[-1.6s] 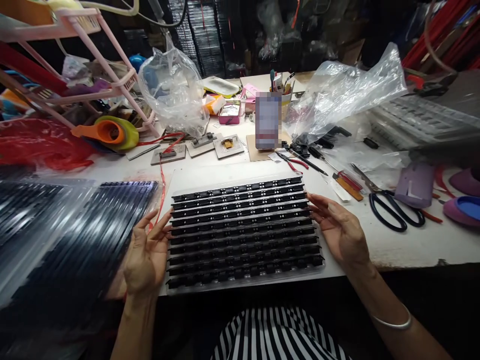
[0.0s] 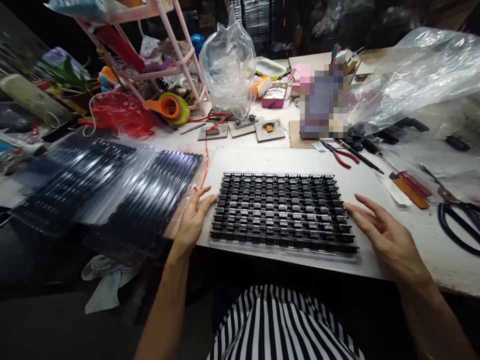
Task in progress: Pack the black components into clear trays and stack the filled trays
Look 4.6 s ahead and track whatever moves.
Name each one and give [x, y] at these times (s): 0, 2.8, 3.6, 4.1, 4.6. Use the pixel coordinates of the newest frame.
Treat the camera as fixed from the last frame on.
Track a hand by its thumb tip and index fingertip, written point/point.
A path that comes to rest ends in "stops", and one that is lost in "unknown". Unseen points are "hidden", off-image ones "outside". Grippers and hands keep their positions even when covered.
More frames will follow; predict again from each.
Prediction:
clear ribbed plastic tray cover: hidden [149, 74] [279, 203] stops
left hand: [210, 198]/[212, 188] [185, 200]/[179, 190] [222, 186]/[223, 176] [256, 194]/[251, 174] [269, 210]/[259, 184]
right hand: [355, 214]/[354, 197] [384, 221]/[357, 179] [347, 195]/[344, 183] [299, 186]/[298, 168] [294, 215]/[289, 190]

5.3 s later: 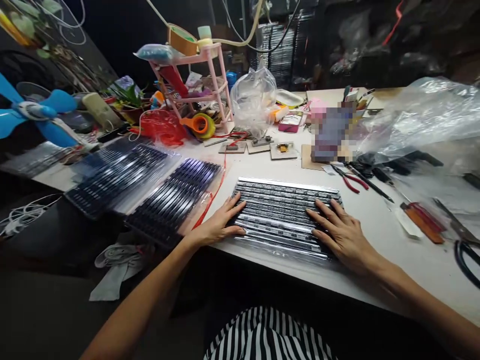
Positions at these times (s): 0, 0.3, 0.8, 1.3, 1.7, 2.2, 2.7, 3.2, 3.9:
left hand: [244, 231]/[246, 202] [246, 232]/[247, 202] [233, 217]/[234, 203] [264, 225]/[260, 200] [286, 237]/[283, 200] [287, 230]/[284, 200] [356, 256]/[346, 215] [356, 248]/[350, 219] [340, 259]/[348, 232]
right hand: [315, 229]/[308, 211] [313, 231]/[307, 210] [321, 226]/[316, 208] [298, 225]/[294, 205] [310, 206]/[305, 194] [359, 233]/[347, 219] [377, 260]/[363, 240] [381, 269]/[368, 246] [401, 305]/[384, 282]

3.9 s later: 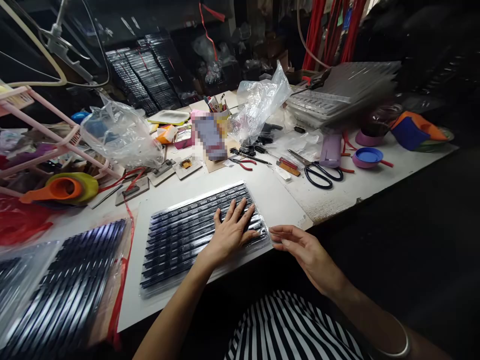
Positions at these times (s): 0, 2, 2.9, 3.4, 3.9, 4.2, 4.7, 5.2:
clear ribbed plastic tray cover: [201, 235] [206, 234] [202, 234] [199, 225] [228, 175] [229, 168] [238, 152] [181, 170]
right hand: [283, 238]/[273, 229] [241, 189]/[251, 201] [246, 204]/[248, 193] [234, 197]/[237, 179] [266, 176]/[263, 168] [270, 176]/[267, 168] [275, 173]/[272, 167] [259, 153]/[254, 135]

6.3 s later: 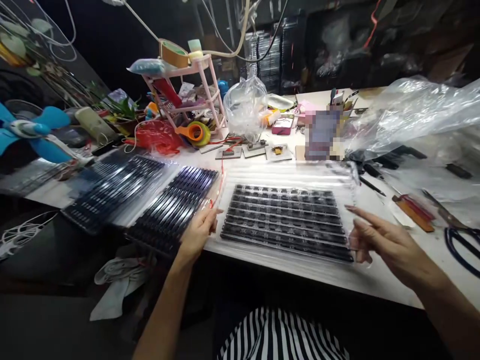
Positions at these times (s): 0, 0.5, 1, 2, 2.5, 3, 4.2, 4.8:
clear tray of black components: [285, 220] [285, 220] [285, 220] [277, 229] [291, 267] [282, 223] stops
clear ribbed plastic tray cover: [285, 212] [281, 225] [277, 217] [272, 227] [288, 264] [281, 220] stops
clear tray of black components: [176, 207] [176, 207] [176, 207] [176, 207] [176, 207] [176, 207] [176, 207] [157, 224]
clear ribbed plastic tray cover: [176, 204] [176, 204] [176, 204] [176, 204] [176, 204] [176, 204] [176, 204] [161, 220]
left hand: [218, 209]/[224, 211] [218, 217]/[218, 210] [230, 195]/[231, 193] unknown
right hand: [356, 220]/[346, 206] [352, 222]/[352, 213] [298, 225]/[294, 203] [351, 246]/[339, 223] [385, 281]/[362, 257] [336, 201]/[346, 219] [299, 236]/[293, 211] [193, 185]/[194, 177]

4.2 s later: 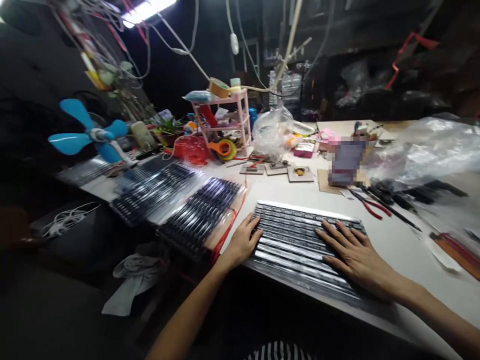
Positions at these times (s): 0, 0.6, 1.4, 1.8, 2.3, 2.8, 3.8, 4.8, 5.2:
clear tray of black components: [201, 215] [195, 225] [196, 241] [299, 249] [305, 250] [305, 245] [313, 246] [318, 247] [315, 243]
clear ribbed plastic tray cover: [201, 212] [196, 222] [198, 238] [299, 245] [304, 247] [303, 242] hidden [207, 205] [207, 205]
left hand: [260, 231]/[259, 218] [173, 238]/[159, 240] [146, 258]/[147, 243] [250, 223]/[249, 215] [255, 228]/[253, 216] [254, 222]/[252, 211] unknown
right hand: [325, 261]/[318, 234] [219, 195]/[221, 188] [243, 199]/[250, 201] [358, 238]/[362, 246] [374, 259]/[375, 240] [364, 255]/[361, 235] [380, 208]/[371, 198] [366, 220]/[362, 209] [367, 219]/[363, 209]

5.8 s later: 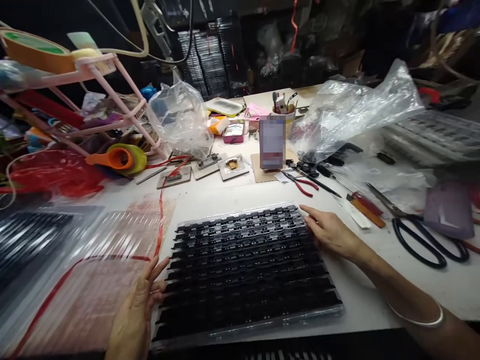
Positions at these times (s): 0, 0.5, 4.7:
left hand: [148, 275]/[159, 259] [152, 268]/[161, 259] [175, 277]/[168, 252]
right hand: [304, 217]/[297, 208] [311, 230]/[300, 215] [320, 235]/[311, 221]

